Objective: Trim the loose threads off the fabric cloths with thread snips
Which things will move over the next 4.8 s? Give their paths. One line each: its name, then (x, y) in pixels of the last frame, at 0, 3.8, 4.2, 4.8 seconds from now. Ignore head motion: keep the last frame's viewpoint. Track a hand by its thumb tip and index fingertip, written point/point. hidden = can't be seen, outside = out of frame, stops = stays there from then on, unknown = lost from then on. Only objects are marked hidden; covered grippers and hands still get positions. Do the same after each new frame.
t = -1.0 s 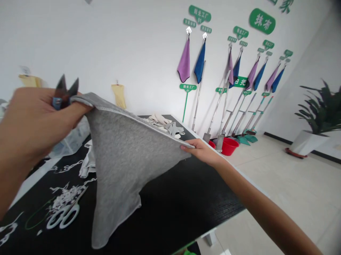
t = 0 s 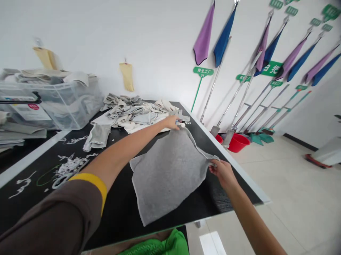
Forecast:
gray fabric cloth: (168, 170) hidden (144, 185) (161, 172)
blue-handled thread snips: (177, 123) hidden (133, 158) (177, 136)
right hand: (209, 160)/(210, 162) (194, 172)/(194, 168) (179, 147)/(177, 144) (182, 145)/(180, 146)

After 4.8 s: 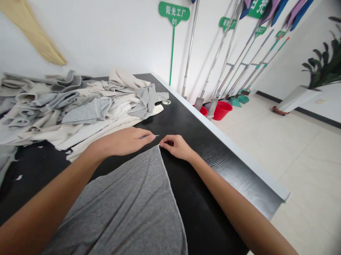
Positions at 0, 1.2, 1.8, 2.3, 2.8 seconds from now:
gray fabric cloth: (131, 216) (133, 207) (133, 211) stops
blue-handled thread snips: (148, 137) (151, 142) (153, 142) hidden hidden
left hand: (156, 137)/(155, 141) (159, 142)/(156, 141) (159, 145)/(157, 144) stops

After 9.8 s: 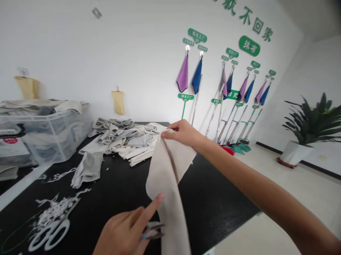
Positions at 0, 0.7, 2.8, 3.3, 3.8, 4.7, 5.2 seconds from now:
off-white fabric cloth: (168, 174) (162, 165) (164, 148) (168, 194) (163, 185) stops
blue-handled thread snips: hidden (157, 194) hidden hidden hidden (89, 220) (102, 189)
right hand: (162, 133)/(164, 136) (163, 137)/(169, 140) (246, 129)/(241, 129) (219, 129)/(218, 131) (184, 155)/(184, 150) (140, 238)/(131, 215) (133, 172)/(130, 173)

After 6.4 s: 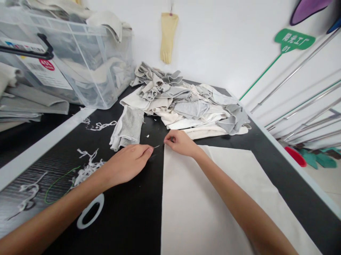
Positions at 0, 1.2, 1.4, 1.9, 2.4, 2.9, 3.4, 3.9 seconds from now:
off-white fabric cloth: (224, 209) (225, 205) (226, 205) (224, 209) (222, 209) (221, 212) (217, 212) (216, 215)
blue-handled thread snips: (155, 147) (165, 142) stops
left hand: (153, 148)/(155, 153) (168, 143)/(166, 139) (168, 143)/(167, 139) (168, 141)/(168, 138) (167, 140)/(168, 137) (167, 141)/(168, 137) (168, 140)/(170, 138) (168, 141)/(171, 139)
right hand: (167, 141)/(165, 143) (174, 137)/(172, 139) (173, 137)/(171, 139) (174, 135)/(172, 137) stops

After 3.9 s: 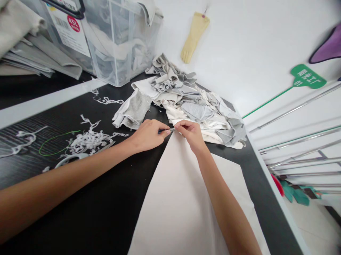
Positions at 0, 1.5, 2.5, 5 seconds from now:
off-white fabric cloth: (196, 207) (196, 205) (200, 201) (191, 188)
blue-handled thread snips: (167, 130) (166, 130) (151, 127) hidden
left hand: (169, 132)/(172, 132) (170, 132)/(171, 131) (157, 129)/(156, 131) unknown
right hand: (175, 126)/(175, 128) (174, 126)/(175, 129) (180, 121)/(180, 125) (245, 174)/(245, 172)

